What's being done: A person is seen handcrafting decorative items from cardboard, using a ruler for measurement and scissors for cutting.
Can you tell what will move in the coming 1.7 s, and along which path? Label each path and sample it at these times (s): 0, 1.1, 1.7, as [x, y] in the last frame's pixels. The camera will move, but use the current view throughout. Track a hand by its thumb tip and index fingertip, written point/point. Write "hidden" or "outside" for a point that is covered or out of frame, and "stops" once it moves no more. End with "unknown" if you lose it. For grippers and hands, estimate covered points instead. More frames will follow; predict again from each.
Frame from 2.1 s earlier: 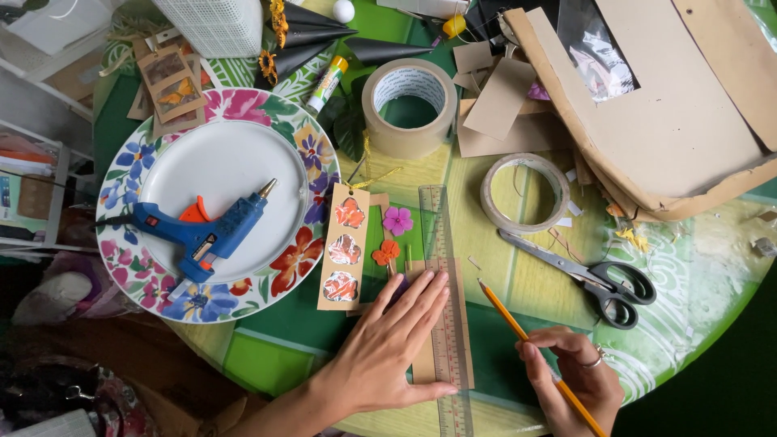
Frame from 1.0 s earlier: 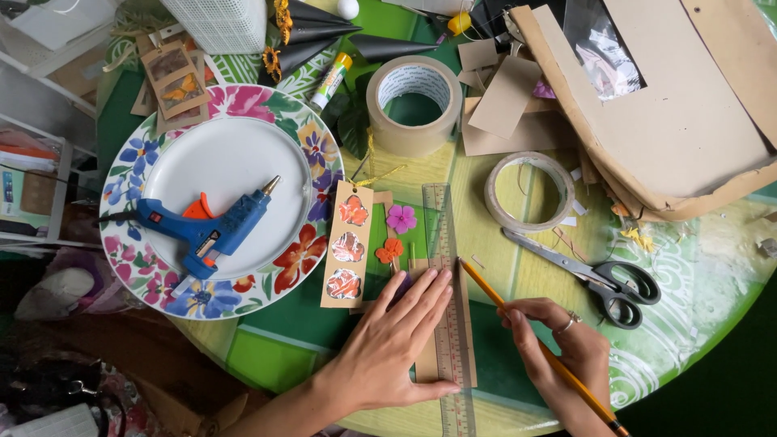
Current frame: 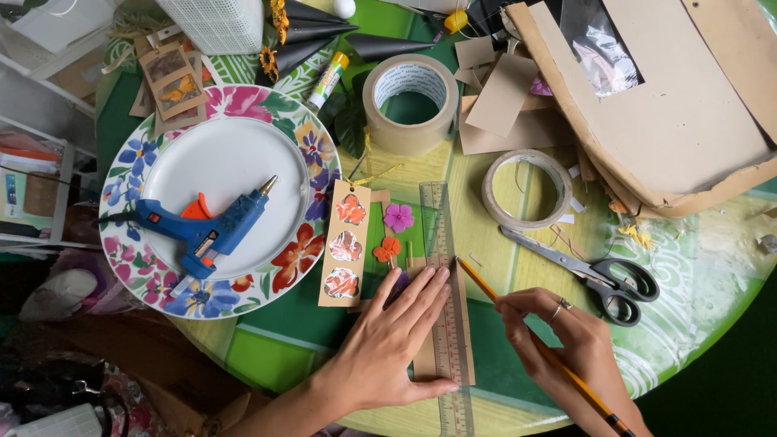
transparent ruler: [446, 311] [435, 311] [422, 266]
yellow pencil: [544, 347] hidden [507, 309]
left hand: [462, 388]/[450, 285] [450, 376]/[442, 276] [413, 379]/[423, 333]

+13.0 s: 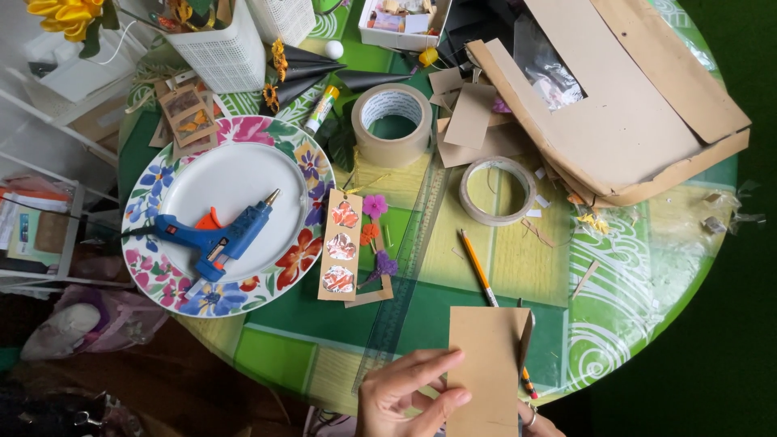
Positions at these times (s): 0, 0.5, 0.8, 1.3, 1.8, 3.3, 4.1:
plain brown cardboard rectangle: [487, 371] [486, 371] [484, 370] [451, 335] [435, 316] [434, 335] [443, 320]
black-handled scissors: hidden hidden hidden [529, 360] [615, 322] [569, 307] [569, 307]
thin cardboard strip: [526, 340] [527, 337] [524, 338] [515, 326] [639, 288] [610, 272] [610, 272]
left hand: [465, 395]/[458, 353] [466, 394]/[459, 352] [466, 390]/[460, 351] [431, 346]/[427, 311] [410, 322]/[414, 292] [433, 361]/[419, 325] [452, 350]/[463, 295]

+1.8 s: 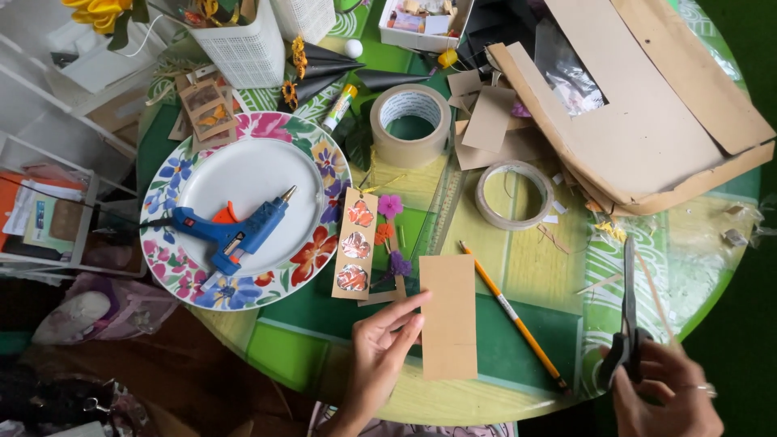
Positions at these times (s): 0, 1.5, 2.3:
plain brown cardboard rectangle: [448, 317] [446, 336] [454, 321]
black-handled scissors: [629, 330] [583, 313] [583, 313]
thin cardboard strip: [656, 297] [627, 280] [627, 280]
left hand: [423, 321]/[428, 292] [444, 362]/[430, 326] [462, 351]/[475, 297]
right hand: [611, 357]/[643, 339] [507, 372]/[514, 349] [615, 360]/[627, 320]

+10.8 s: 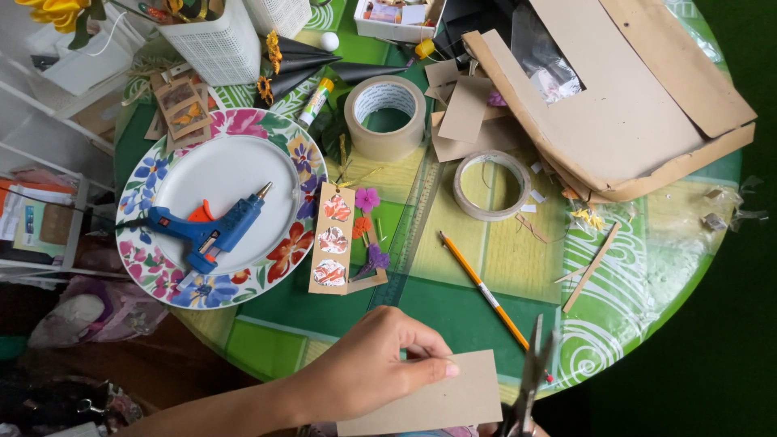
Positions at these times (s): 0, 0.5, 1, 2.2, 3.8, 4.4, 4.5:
plain brown cardboard rectangle: [425, 397] [441, 329] [445, 308] [407, 360] hidden [418, 350] [417, 351]
black-handled scissors: hidden hidden [602, 385] [579, 288] stops
cardboard bookmark with three orange flower cutouts: [333, 240] [333, 240] [333, 240] [333, 240] hidden [438, 344] [438, 345]
left hand: [458, 367]/[449, 383] [433, 303]/[435, 306] [428, 293]/[431, 277] [395, 426]/[393, 408] unknown

